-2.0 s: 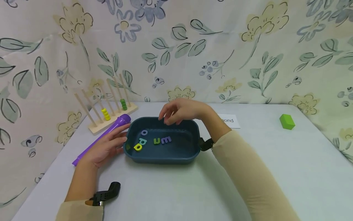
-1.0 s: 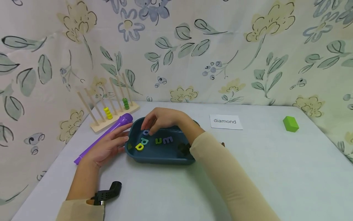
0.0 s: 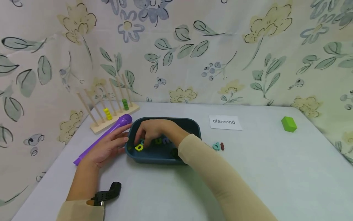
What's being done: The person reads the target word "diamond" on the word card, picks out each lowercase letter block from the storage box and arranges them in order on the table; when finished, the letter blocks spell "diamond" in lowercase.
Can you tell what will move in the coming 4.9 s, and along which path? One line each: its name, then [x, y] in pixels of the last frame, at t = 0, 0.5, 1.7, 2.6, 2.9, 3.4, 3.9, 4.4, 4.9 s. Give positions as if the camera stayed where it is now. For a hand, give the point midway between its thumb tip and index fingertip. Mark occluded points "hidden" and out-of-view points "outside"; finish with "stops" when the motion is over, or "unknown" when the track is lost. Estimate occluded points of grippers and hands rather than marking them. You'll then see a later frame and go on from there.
yellow letter a block: [139, 147] [143, 149] [143, 145] [144, 133] [148, 129] [154, 126] [164, 122] [172, 118] [185, 119]
right hand: [139, 147] [142, 150] [143, 147] [143, 134] [145, 131] [151, 128] [162, 124] [172, 120] [185, 121]

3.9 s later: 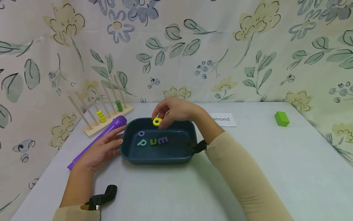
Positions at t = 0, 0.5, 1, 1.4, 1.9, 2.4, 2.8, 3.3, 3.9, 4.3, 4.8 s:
yellow letter a block: [157, 122] [166, 118] [179, 118] [189, 120] [200, 126] [211, 130] [219, 133] [228, 136] [227, 142] stops
right hand: [155, 124] [166, 120] [179, 120] [189, 121] [200, 128] [212, 132] [221, 136] [228, 140] [227, 144] stops

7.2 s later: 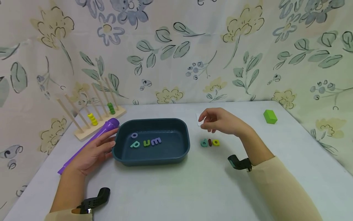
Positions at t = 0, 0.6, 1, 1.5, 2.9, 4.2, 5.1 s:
right hand: [201, 125] [188, 116] [181, 114] [172, 115] [146, 124] [155, 143] [158, 146]

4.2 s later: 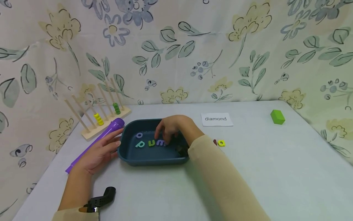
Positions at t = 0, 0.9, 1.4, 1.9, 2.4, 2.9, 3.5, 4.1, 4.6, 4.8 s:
purple letter m block: [162, 142] [162, 145] [162, 143] [160, 142] [156, 140] [151, 136] [152, 134] [155, 125] [163, 121] [167, 121]
right hand: [160, 143] [163, 146] [164, 145] [161, 144] [157, 142] [153, 137] [152, 134] [154, 126] [161, 123] [165, 123]

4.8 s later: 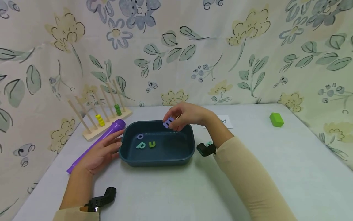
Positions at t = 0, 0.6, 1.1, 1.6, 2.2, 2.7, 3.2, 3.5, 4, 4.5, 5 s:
purple letter m block: [168, 122] [177, 119] [182, 118] [193, 122] [206, 129] [218, 133] [228, 135] [230, 136] [231, 139] [231, 142] [230, 144]
right hand: [166, 125] [177, 121] [184, 121] [194, 125] [207, 132] [218, 137] [227, 138] [230, 139] [232, 142] [231, 144] [230, 147]

